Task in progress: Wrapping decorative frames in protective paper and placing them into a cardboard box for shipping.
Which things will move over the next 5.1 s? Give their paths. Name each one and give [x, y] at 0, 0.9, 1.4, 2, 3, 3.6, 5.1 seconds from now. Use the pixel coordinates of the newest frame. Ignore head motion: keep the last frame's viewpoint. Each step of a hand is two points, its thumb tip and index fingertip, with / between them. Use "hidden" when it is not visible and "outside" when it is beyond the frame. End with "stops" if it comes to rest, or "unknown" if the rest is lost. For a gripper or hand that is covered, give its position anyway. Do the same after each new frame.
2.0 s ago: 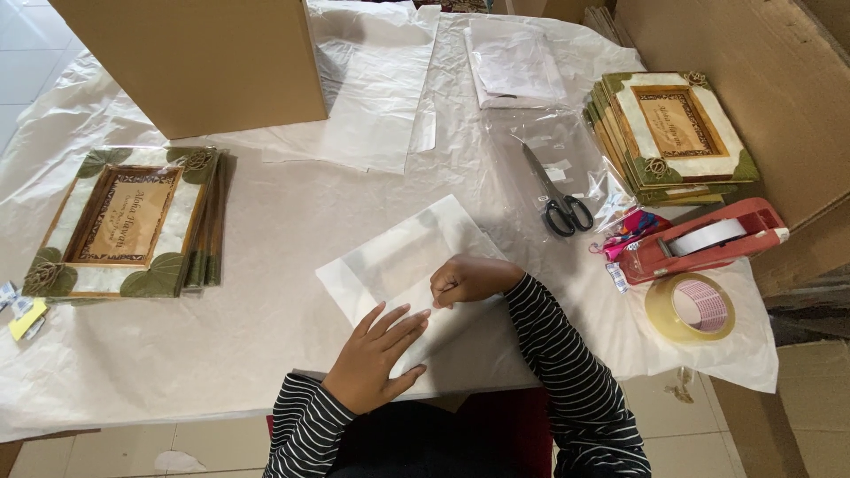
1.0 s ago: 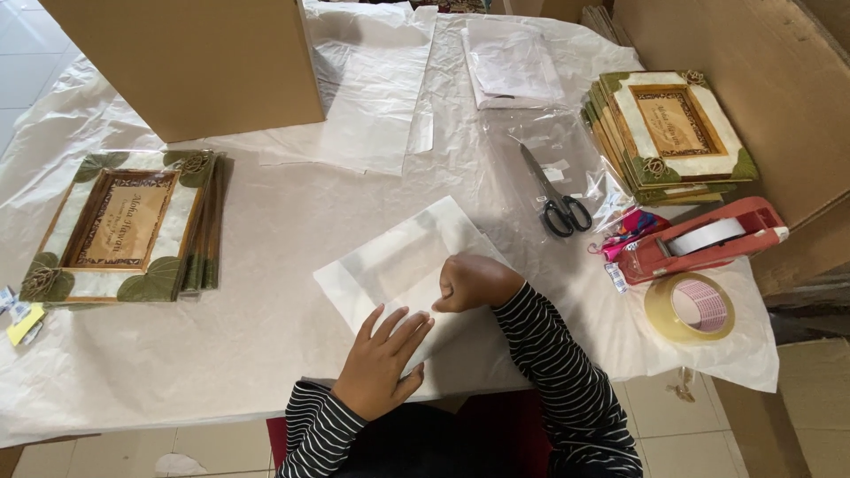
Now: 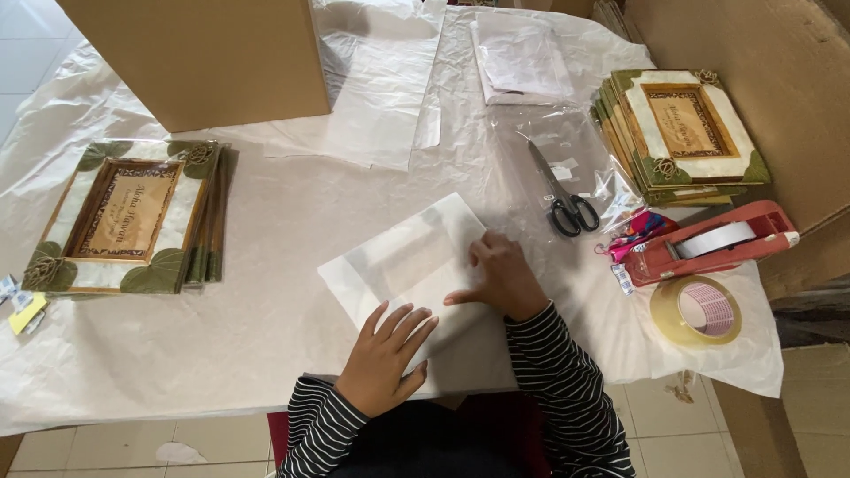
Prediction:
photo frame wrapped in white paper: [420, 276] [418, 281] [432, 271] [520, 1] [519, 56] stops
photo frame with green leaf corners: [126, 215] [126, 215] [126, 215] [126, 215] [126, 215] [126, 215] [157, 204]
left hand: [428, 362]/[437, 320] [423, 364]/[432, 324] [419, 371]/[420, 324] [417, 347]/[400, 300] [401, 303]/[385, 283] [419, 334]/[401, 293] [111, 235]/[62, 234]
right hand: [445, 305]/[477, 269] [466, 278]/[495, 231] [487, 242]/[483, 225] [541, 58]/[556, 50] [513, 62]/[511, 58] outside [406, 138]/[426, 120]

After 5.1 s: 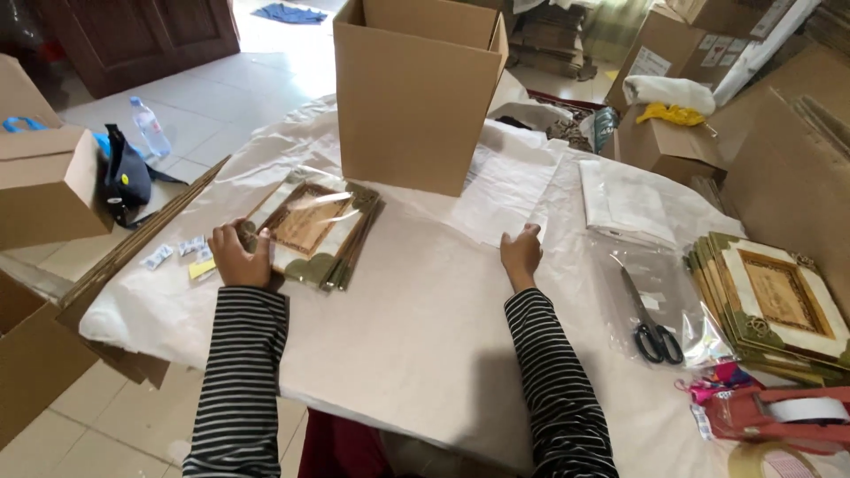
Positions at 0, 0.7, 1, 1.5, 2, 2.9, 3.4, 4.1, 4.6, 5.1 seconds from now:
white wrapping paper sheet: [498, 186] [504, 181] [502, 185] [504, 192] [529, 201] [520, 312] [538, 319] [515, 319] [523, 322] [546, 328]
photo frame with green leaf corners: [303, 223] [302, 219] [286, 226] [286, 226] [286, 226] [286, 226] [302, 226] [290, 224] [295, 220] [476, 289]
left hand: [270, 233]/[242, 221] [292, 217]/[263, 195] [462, 235]/[472, 210] [470, 222]/[462, 201] [465, 223]/[459, 210] [441, 313]/[432, 279] [276, 242]/[229, 228] [242, 230]/[213, 228] [211, 229]/[188, 230] [389, 252]/[384, 241]
right hand: [506, 234]/[527, 225] [515, 228]/[514, 222] [507, 231]/[507, 225] [535, 217]/[531, 211] [609, 243]/[604, 237] [602, 407]/[596, 402] [610, 414]/[617, 404] [608, 440]/[604, 429] [603, 442]/[599, 409] [606, 446]/[601, 401]

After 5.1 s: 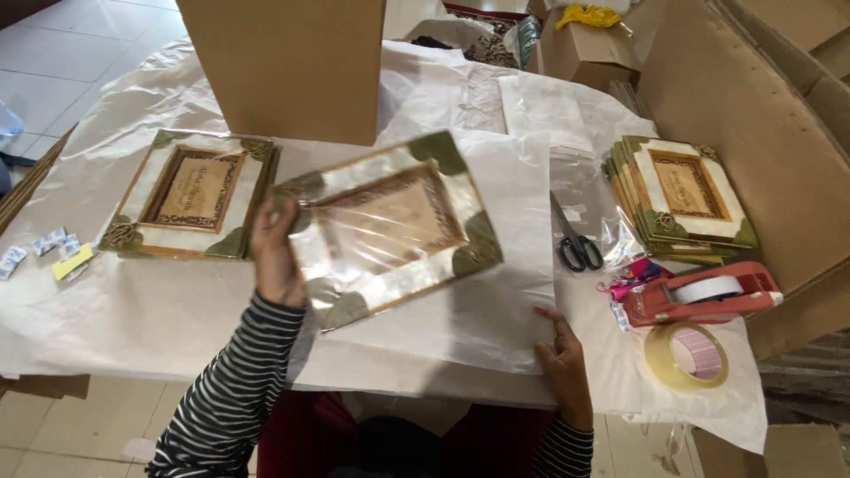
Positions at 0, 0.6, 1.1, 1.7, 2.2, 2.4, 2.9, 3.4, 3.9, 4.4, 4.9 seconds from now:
white wrapping paper sheet: [458, 252] [437, 251] [437, 251] [437, 251] [437, 251] [437, 251] [441, 241] [435, 249] [427, 259] stops
photo frame with green leaf corners: [385, 226] [445, 244] [491, 221] [439, 261] [431, 258] [432, 268] [432, 268] [432, 268] [432, 268] [426, 280] [425, 269]
left hand: [293, 203]/[286, 191] [370, 230]/[364, 224] [413, 269]/[403, 232] [373, 232]/[370, 224] [384, 249]/[369, 233] [371, 241]/[345, 228] [337, 258]/[334, 241] [337, 306]/[337, 285] [329, 341]/[319, 309] [363, 336]/[348, 297] [363, 324]/[349, 299]
right hand: [540, 348]/[533, 310] [466, 344]/[500, 318] [527, 291]/[538, 262] [520, 215]/[524, 211] [494, 244]/[515, 230] [526, 244]/[543, 235] [509, 311]/[529, 299] [488, 331]/[504, 322] [491, 366]/[509, 351] [481, 352]/[504, 334] [478, 342]/[495, 327]

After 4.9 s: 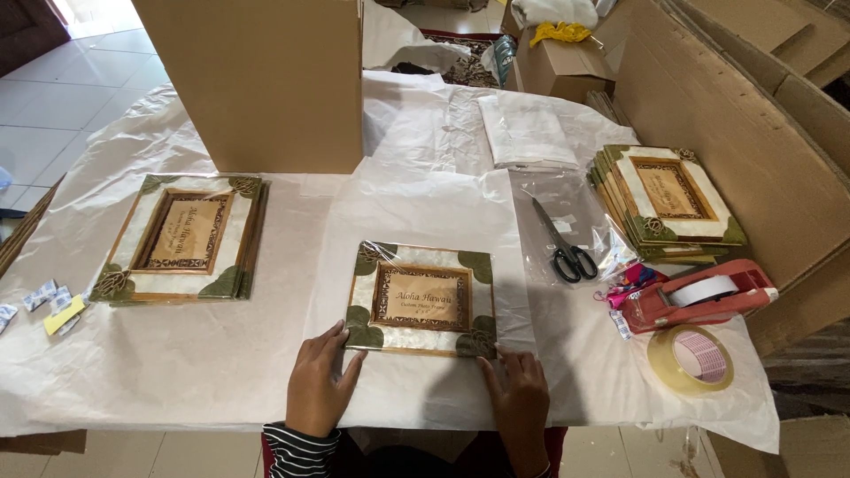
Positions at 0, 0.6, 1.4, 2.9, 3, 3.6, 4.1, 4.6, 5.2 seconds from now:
white wrapping paper sheet: [422, 283] [422, 283] [417, 283] [396, 277] [396, 277] [394, 276] [394, 277] [395, 276] [421, 281]
left hand: [364, 356]/[348, 331] [335, 367]/[313, 333] [498, 292]/[485, 269] [473, 187]/[472, 190] [471, 188]/[469, 185] [466, 188]/[478, 185] [463, 186]/[474, 182] [476, 185]/[474, 177] [392, 190]/[376, 169]
right hand: [481, 364]/[497, 347] [513, 380]/[537, 354] [502, 379]/[502, 355] [486, 409]/[483, 406] [486, 408]/[483, 407] [476, 412]/[474, 400] [483, 411]/[478, 403] [483, 415]/[478, 404] [469, 426]/[483, 408]

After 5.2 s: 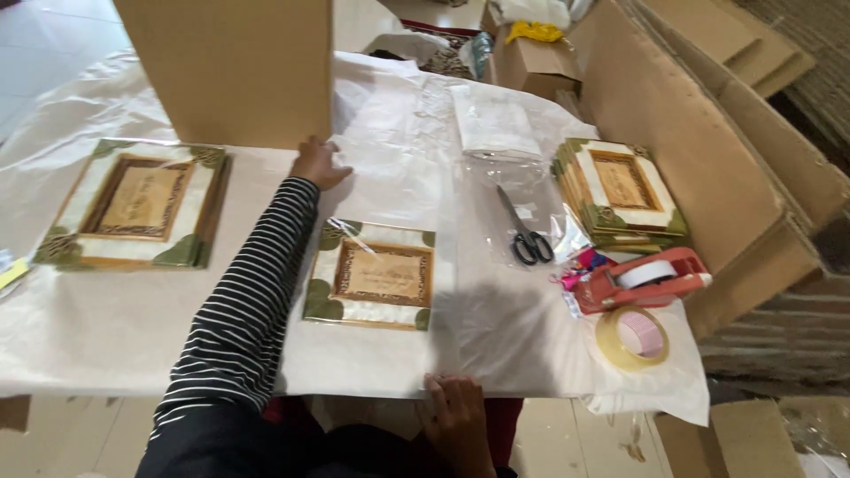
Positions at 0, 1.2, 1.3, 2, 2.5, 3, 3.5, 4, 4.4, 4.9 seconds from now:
white wrapping paper sheet: [376, 259] [376, 257] [376, 256] [381, 259] [389, 264] [388, 261] [394, 258] [386, 261] stops
left hand: [353, 170]/[339, 149] [324, 174]/[323, 151] [318, 170]/[319, 152] [313, 166]/[311, 151] [384, 189]/[360, 162] [384, 180]/[354, 157] [390, 158]/[358, 139] [310, 196]/[307, 189] [354, 299]/[339, 249] [341, 280]/[332, 242]
right hand: [412, 397]/[426, 379] [227, 402]/[261, 351] [223, 401]/[248, 349] [300, 371]/[292, 371] [278, 396]/[268, 399] [296, 392]/[312, 405] [311, 392]/[331, 397] [291, 394]/[280, 399] [292, 396]/[280, 399] [293, 403]/[282, 407]

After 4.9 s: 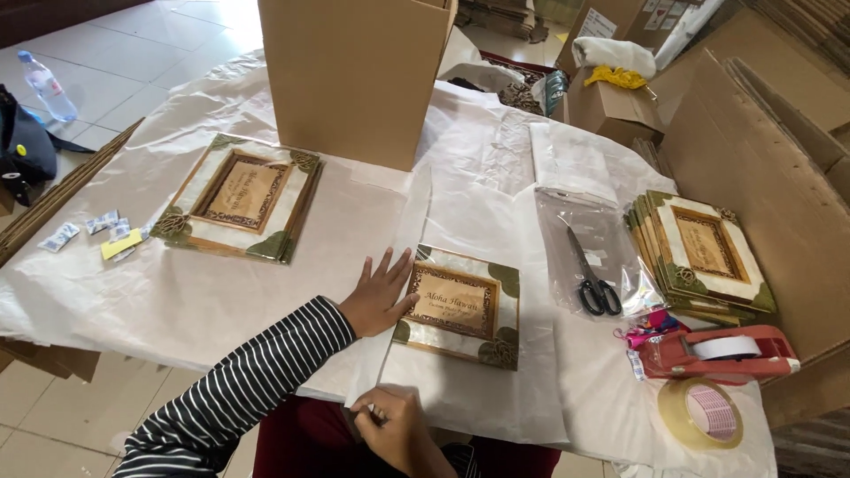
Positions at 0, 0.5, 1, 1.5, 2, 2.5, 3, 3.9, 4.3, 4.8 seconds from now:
photo frame with green leaf corners: [453, 304] [453, 304] [453, 304] [453, 304] [453, 304] [453, 304] [453, 304] [454, 299] [457, 289] [456, 287]
left hand: [419, 296]/[413, 258] [423, 303]/[413, 258] [423, 303]/[412, 258] [397, 287]/[416, 264] [417, 288]/[421, 255] [419, 307]/[418, 270] [371, 343]/[401, 317] [412, 355]/[419, 302] [416, 337]/[414, 297] [416, 335]/[407, 297]
right hand: [362, 409]/[352, 410] [568, 367]/[576, 362] [526, 334]/[527, 306] [511, 336]/[500, 316] [490, 351]/[502, 284] [483, 358]/[499, 292] [517, 390]/[507, 359] [472, 374]/[494, 332] [473, 348]/[508, 304] [477, 348]/[512, 300]

